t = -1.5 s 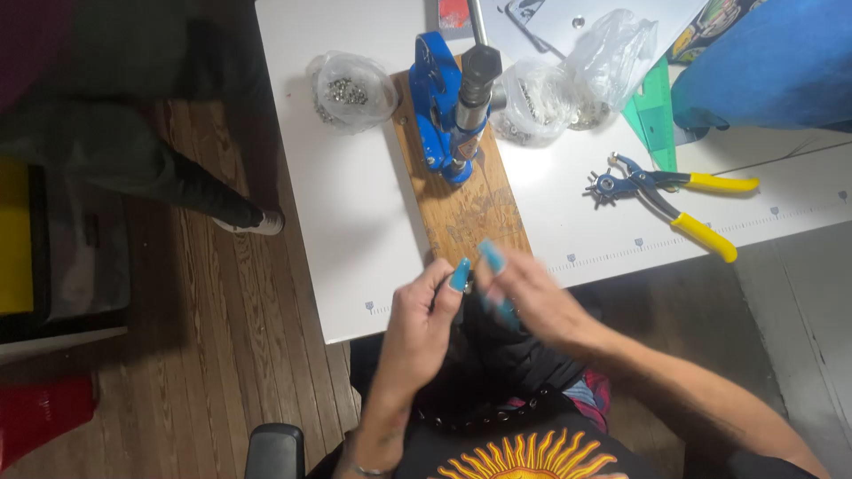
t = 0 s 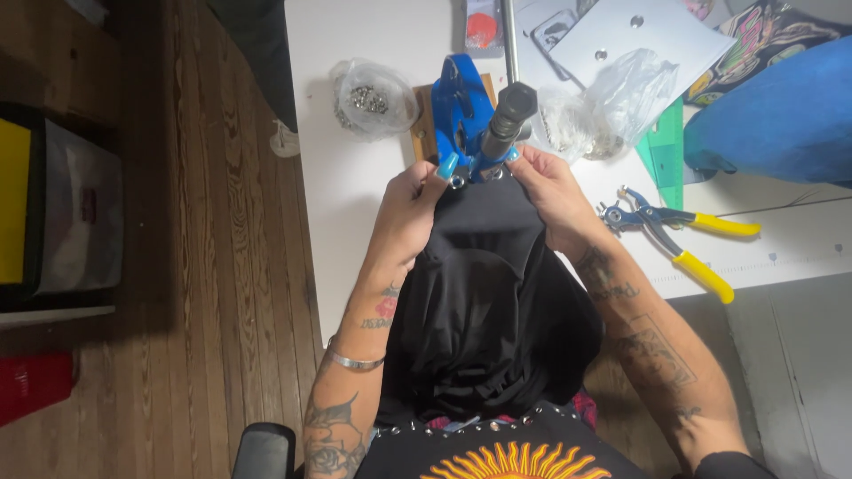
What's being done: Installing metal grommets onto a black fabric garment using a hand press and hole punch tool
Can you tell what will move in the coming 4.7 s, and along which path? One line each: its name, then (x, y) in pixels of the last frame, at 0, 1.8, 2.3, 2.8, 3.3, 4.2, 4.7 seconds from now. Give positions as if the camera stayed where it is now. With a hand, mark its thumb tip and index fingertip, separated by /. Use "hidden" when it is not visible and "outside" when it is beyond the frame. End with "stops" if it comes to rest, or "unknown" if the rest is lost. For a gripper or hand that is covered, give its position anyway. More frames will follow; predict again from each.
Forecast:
black garment with grommets: (486, 299) (491, 304) (479, 297) (492, 306) (497, 301) (468, 386) (496, 376)
metal lever of the blue hand press: (510, 37) (587, 75) (585, 167) (565, 25) outside hidden hidden
small cylindrical metal press die: hidden hidden hidden hidden hidden (486, 324) (479, 349)
left hand: (438, 168)/(445, 189) (450, 179)/(451, 198) (451, 176)/(451, 195) (449, 169)/(449, 189) (455, 157)/(463, 176) (483, 335)/(478, 324) (464, 375)/(460, 372)
right hand: (502, 146)/(501, 167) outside (789, 337)/(710, 314) outside (520, 184)/(509, 198) (500, 342)/(497, 342) (510, 340)/(510, 326)

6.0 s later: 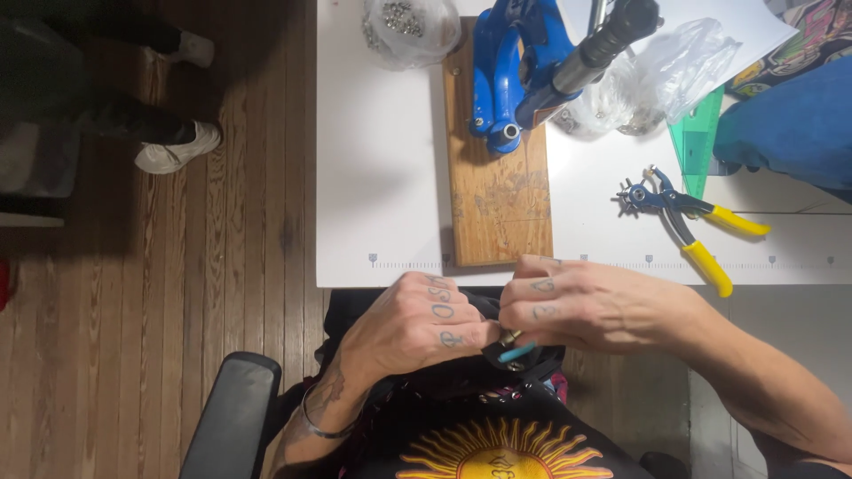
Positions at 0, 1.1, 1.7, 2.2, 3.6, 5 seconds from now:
black garment with grommets: (466, 366) (483, 355) (484, 358) (483, 351) (479, 366) (475, 362)
small cylindrical metal press die: (507, 337) (519, 365) (522, 356) (518, 364) (521, 380) hidden
left hand: (493, 338)/(495, 343) (501, 372)/(499, 365) (504, 369)/(503, 359) (498, 368)/(481, 359) (495, 397)/(495, 380) (499, 364)/(510, 353)
right hand: (514, 343)/(497, 333) (537, 357)/(522, 358) (543, 358)/(518, 353) (534, 361)/(515, 358) (536, 387)/(512, 376) (518, 341)/(510, 342)

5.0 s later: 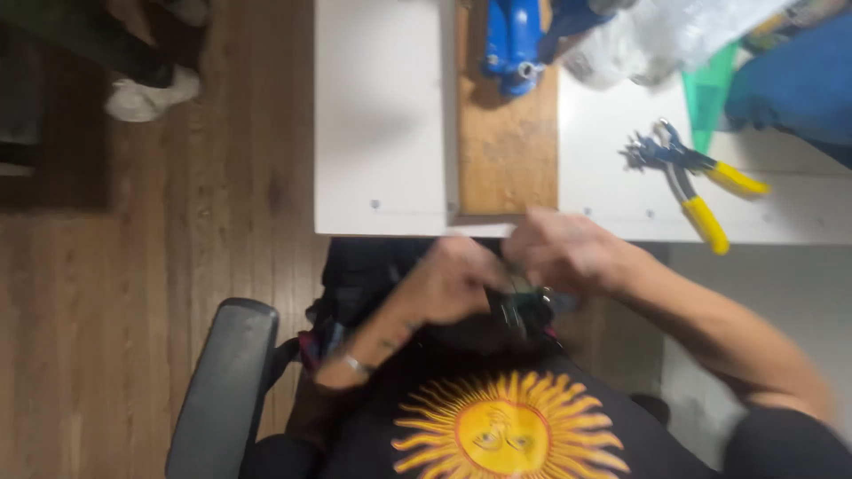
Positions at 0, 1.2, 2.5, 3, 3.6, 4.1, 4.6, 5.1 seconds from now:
black garment with grommets: (479, 319) (446, 307) (483, 292) (493, 281) (493, 283) (494, 283) (498, 288) (504, 312)
left hand: (502, 322)/(512, 314) (437, 269)/(419, 286) (450, 279)/(412, 289) (462, 286)/(427, 295) (459, 291)/(422, 303) (462, 296)/(421, 306) (465, 302)/(426, 308) (513, 257)/(491, 291)
right hand: (524, 297)/(516, 298) (410, 157)/(390, 126) (589, 132)/(592, 117) (591, 112)/(597, 88) (538, 100)/(551, 89) (535, 85)/(554, 71) (530, 86)/(538, 77) (560, 268)/(533, 273)

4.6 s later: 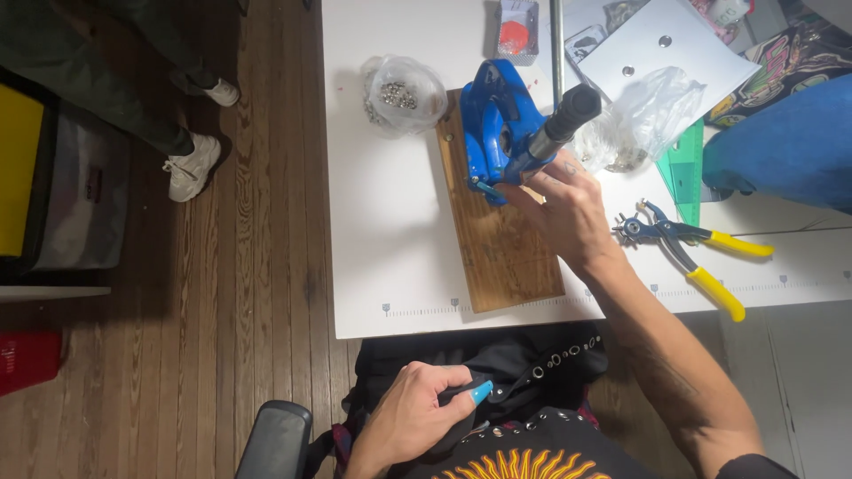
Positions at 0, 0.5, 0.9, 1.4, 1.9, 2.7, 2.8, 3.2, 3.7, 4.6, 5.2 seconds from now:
black garment with grommets: (503, 373) (503, 403) (546, 400) (533, 393) (527, 331) (499, 337) (495, 336) (492, 340) (497, 346) (495, 369) (523, 367)
yellow-handled hole punch pliers: (679, 241) (679, 241) (679, 241) (679, 241) (679, 241) (725, 280) (721, 276) (723, 261) (658, 269) (529, 315) (571, 326)
left hand: (474, 389)/(436, 399) (503, 351)/(487, 384) (504, 363)/(485, 386) (497, 338)/(504, 314) (484, 274)/(482, 289) (468, 254)/(456, 257) (465, 252)/(457, 254) (457, 251)/(452, 252) (473, 267)/(465, 275) (489, 306)/(481, 309) (527, 279)/(516, 284)
right hand: (504, 186)/(510, 178) (551, 354)/(530, 358) (669, 321)/(645, 347) (591, 294)/(592, 320) (621, 262)/(635, 230) (762, 310)/(772, 263) (751, 317)/(752, 267) (736, 294)/(740, 255) (686, 284)/(676, 238) (585, 312)/(543, 269) (600, 343)/(582, 324)

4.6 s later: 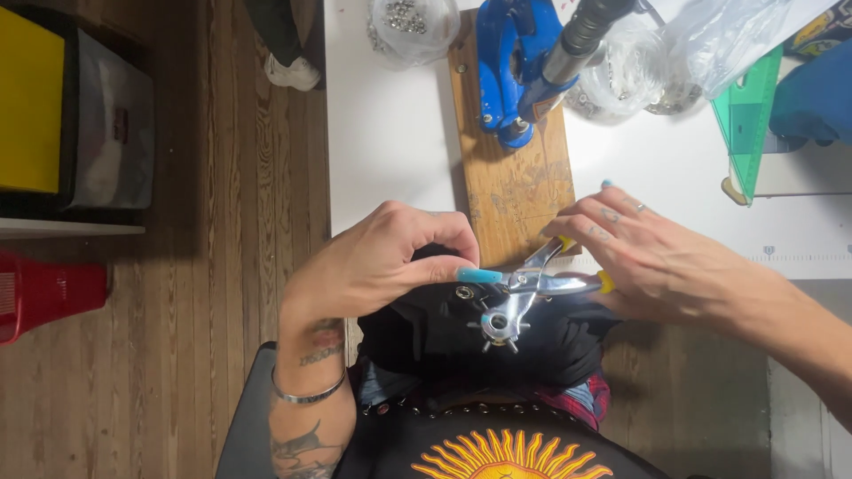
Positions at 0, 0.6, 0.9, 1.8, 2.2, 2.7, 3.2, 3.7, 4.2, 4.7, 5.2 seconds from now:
black garment with grommets: (479, 339) (512, 338) (494, 347) (485, 354) (480, 350) (479, 354) (474, 361) (480, 342) (483, 307) (503, 329) (478, 334)
yellow-handled hole punch pliers: (537, 279) (583, 294) (574, 257) (555, 259) (553, 259) (551, 262) (563, 265) (580, 242) (717, 215) (709, 194) (693, 204)
left hand: (478, 269)/(471, 272) (528, 241)/(515, 246) (518, 226)/(507, 236) (504, 222)/(489, 233) (502, 220)/(486, 232) (501, 227)/(485, 236) (499, 233)/(485, 241) (475, 205)/(470, 216) (411, 173)/(418, 199) (411, 227)/(416, 249) (394, 253)/(403, 270)
right hand: (599, 281)/(554, 230) (611, 316)/(594, 294) (619, 261)/(595, 214) (566, 260)/(565, 217) (564, 260)/(567, 225) (581, 263)/(565, 228) (606, 253)/(577, 231) (594, 252)/(575, 210) (744, 236)/(748, 198) (717, 142)/(715, 142) (608, 83)/(630, 95)

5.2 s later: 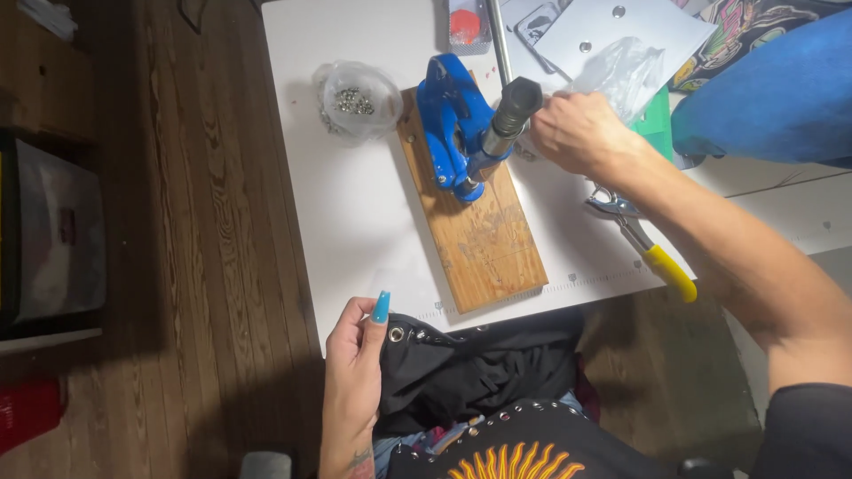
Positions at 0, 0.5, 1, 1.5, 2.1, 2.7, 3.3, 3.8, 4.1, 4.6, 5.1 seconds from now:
black garment with grommets: (473, 370) (461, 378) (460, 383) (455, 396) (464, 385) (463, 382) (463, 385) (468, 376) (446, 389) (459, 391) (457, 395)
left hand: (380, 307)/(391, 322) (371, 330)/(382, 346) (372, 343)/(383, 358) (373, 354)/(384, 372) (380, 351)/(390, 365) (381, 353)/(391, 364) (381, 356)/(388, 369) (388, 371)/(380, 360) (358, 372)/(363, 367) (396, 364)/(406, 351) (408, 342)/(395, 324)
right hand: (539, 124)/(559, 131) (543, 126)/(566, 132) (529, 112)/(564, 126) (538, 116)/(579, 126) (541, 136)/(527, 117) (551, 107)/(539, 96) (544, 121)/(559, 117) (562, 125)/(568, 113) (547, 215)/(547, 210) (417, 326)/(413, 326) (419, 323)/(425, 346)

